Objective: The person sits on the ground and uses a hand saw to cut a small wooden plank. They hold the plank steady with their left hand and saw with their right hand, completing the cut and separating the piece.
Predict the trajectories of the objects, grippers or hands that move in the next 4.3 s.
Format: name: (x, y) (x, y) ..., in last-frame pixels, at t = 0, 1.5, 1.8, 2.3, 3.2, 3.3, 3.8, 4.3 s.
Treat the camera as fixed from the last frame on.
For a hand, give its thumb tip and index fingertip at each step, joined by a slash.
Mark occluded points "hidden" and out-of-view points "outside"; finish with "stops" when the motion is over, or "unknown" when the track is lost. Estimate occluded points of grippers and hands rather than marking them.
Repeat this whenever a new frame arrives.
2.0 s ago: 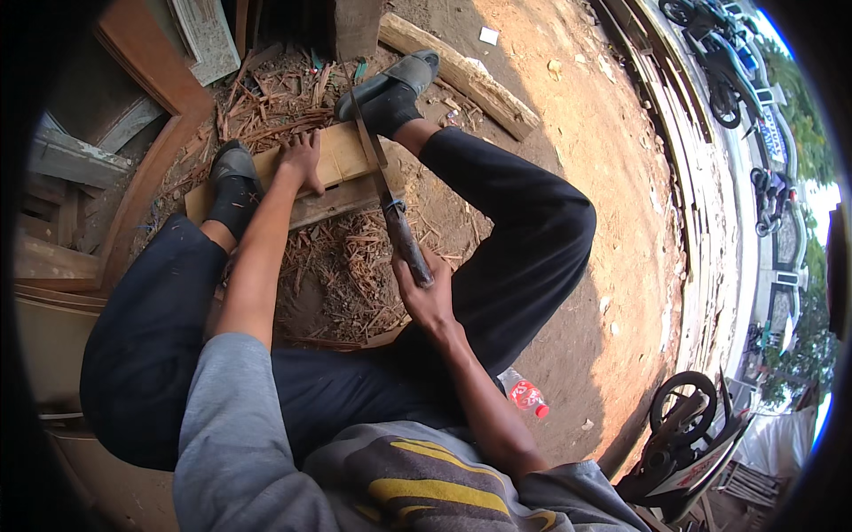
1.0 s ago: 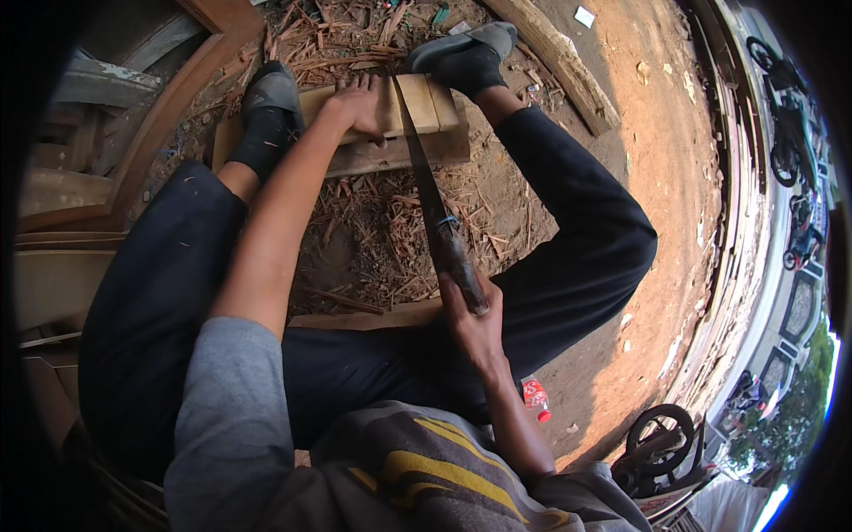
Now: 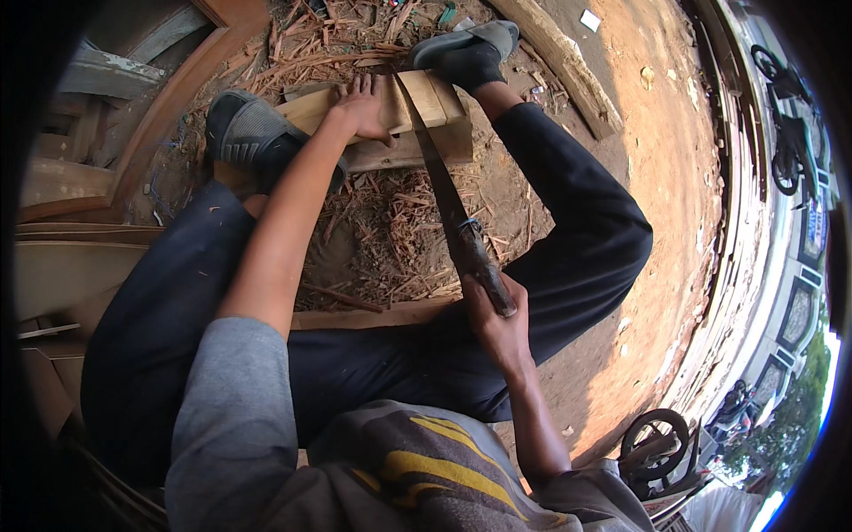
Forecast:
hand saw with dark handle: (457, 213) (437, 196) (445, 205) (457, 196) (453, 176) (445, 159) (455, 184) (458, 193)
left hand: (387, 143)/(377, 75) (362, 134)/(371, 88) (360, 133)/(371, 87) (369, 132)/(371, 89) (371, 134)/(382, 90) (370, 135)/(387, 90) (371, 135)/(396, 93) (371, 136)/(394, 93)
right hand: (468, 282)/(469, 294) (447, 256)/(449, 272) (460, 269)/(461, 286) (485, 259)/(485, 280) (488, 233)/(490, 254) (483, 218)/(485, 240) (493, 247)/(496, 270) (487, 255)/(486, 276)

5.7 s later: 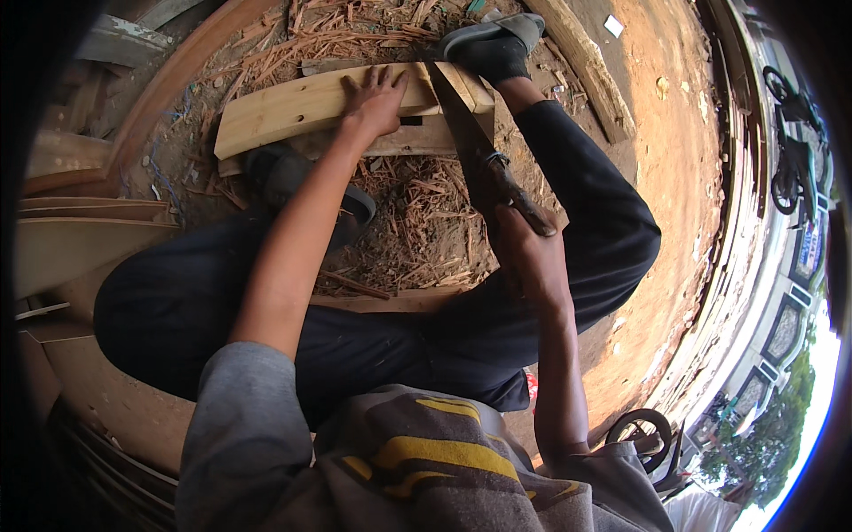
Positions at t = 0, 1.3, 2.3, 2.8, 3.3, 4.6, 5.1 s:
hand saw with dark handle: (479, 154) (469, 144) (471, 144) (481, 175) (461, 175) (470, 187) (486, 196)
pale wooden plank: hidden (350, 97) (345, 101) (348, 101) (346, 99) (355, 118) (359, 117)
right hand: (503, 211)/(502, 233) (489, 206)/(489, 229) (496, 194)/(497, 210) (499, 229)/(499, 250) (470, 231)/(471, 250) (487, 257)/(486, 273) (500, 264)/(496, 277)

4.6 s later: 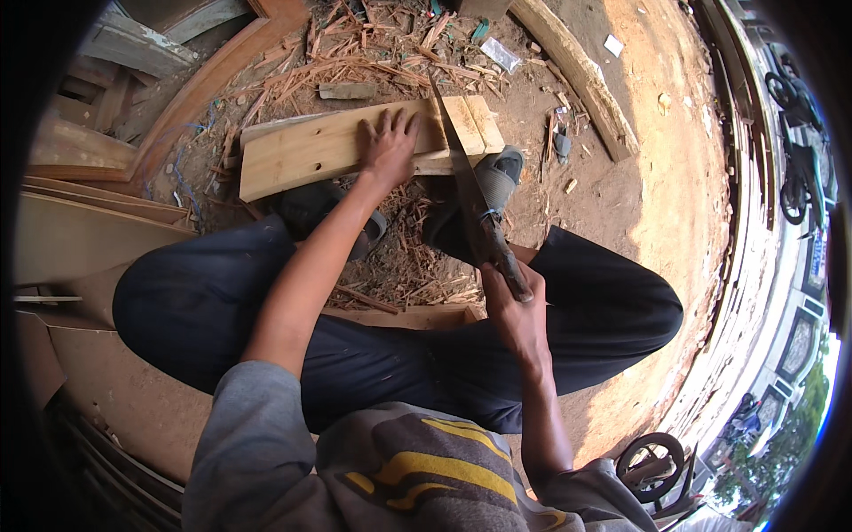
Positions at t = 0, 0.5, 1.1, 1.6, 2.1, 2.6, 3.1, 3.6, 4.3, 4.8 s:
hand saw with dark handle: (474, 199) (489, 208) (470, 189) (471, 186) (496, 189) (487, 190) (478, 194) (471, 166) (476, 192) (473, 186)
left hand: (405, 158)/(416, 114) (416, 116)/(397, 94) (414, 117)/(390, 95) (394, 166)/(421, 110) (400, 150)/(436, 115) (400, 157)/(430, 119) (410, 152)/(422, 116) stops
right hand: (489, 266)/(489, 282) (502, 272)/(498, 286) (486, 256)/(485, 270) (485, 248)/(482, 254) (506, 256)/(503, 269) (501, 257)/(496, 266) (495, 255)/(492, 270) (487, 229)/(485, 245) (491, 249)/(488, 266) (490, 237)/(486, 251)

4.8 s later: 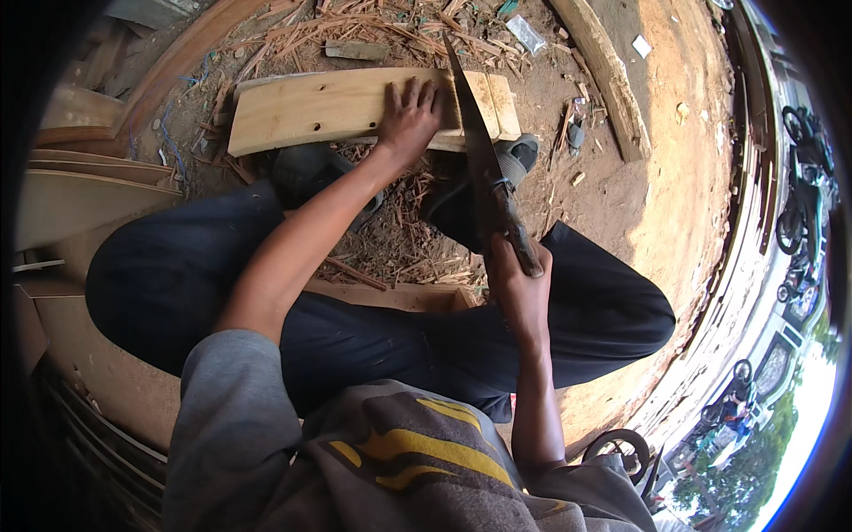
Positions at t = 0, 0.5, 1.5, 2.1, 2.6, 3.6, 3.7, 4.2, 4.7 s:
hand saw with dark handle: (486, 170) (482, 141) (478, 130) (486, 177) (481, 166) (481, 141) (481, 165) (484, 184) (483, 184)
right hand: (497, 227)/(490, 241) (488, 208)/(483, 225) (488, 197)/(483, 212) (497, 241)/(490, 257) (492, 222)/(486, 242) (490, 207)/(486, 227) (490, 232)/(485, 253) (492, 251)/(488, 267) (490, 248)/(485, 266)

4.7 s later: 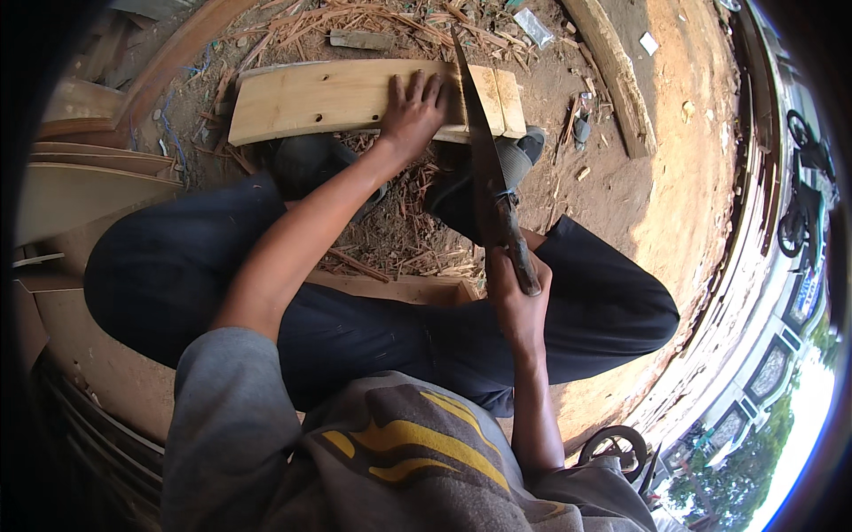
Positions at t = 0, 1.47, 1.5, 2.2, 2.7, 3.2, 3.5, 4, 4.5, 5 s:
hand saw with dark handle: (491, 178) (489, 143) (491, 143) (536, 156) (511, 137) (508, 146) (511, 143) (512, 171) (516, 187) (508, 168)
pale wooden plank: (375, 96) (377, 104) (380, 103) (403, 114) stops
left hand: (417, 120)/(439, 88) (412, 151)/(430, 74) (411, 149)/(429, 71) (435, 154)/(465, 83) (444, 153)/(465, 85) (443, 153)/(462, 87) stops
right hand: (497, 243)/(492, 261) (506, 203)/(498, 218) (506, 203)/(499, 218) (541, 221)/(531, 239) (517, 194)/(510, 207) (515, 204)/(508, 216) (525, 199)/(516, 215) (520, 234)/(512, 246) (520, 250)/(514, 263) (514, 231)/(508, 245)

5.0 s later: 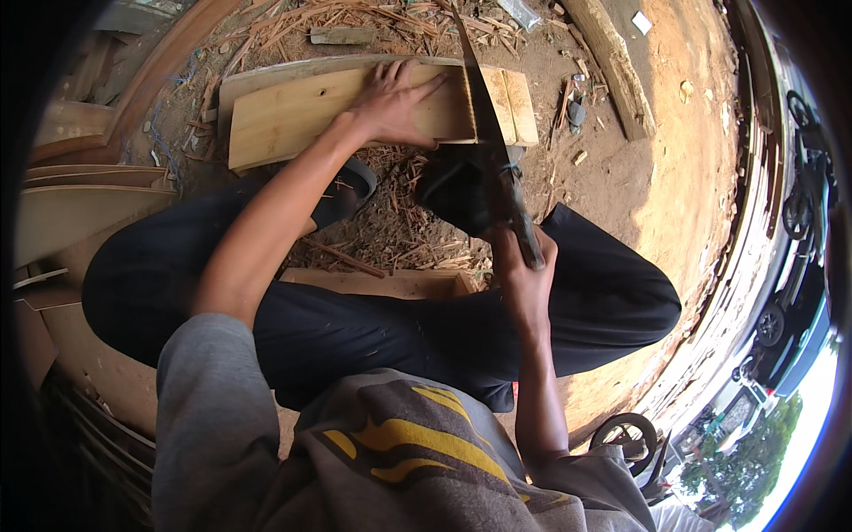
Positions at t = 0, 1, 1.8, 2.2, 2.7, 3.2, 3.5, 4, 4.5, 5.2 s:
hand saw with dark handle: (493, 154) (489, 125) (495, 135) (497, 150) (494, 128) (495, 124) (494, 126) (486, 108) (488, 133) (502, 187)
right hand: (503, 219)/(497, 234) (500, 194)/(499, 215) (505, 210)/(503, 229) (509, 222)/(508, 242) (503, 196)/(503, 217) (510, 189)/(506, 208) (503, 189)/(502, 208) (496, 166)/(495, 187) (498, 201)/(496, 217) (510, 257)/(507, 272)

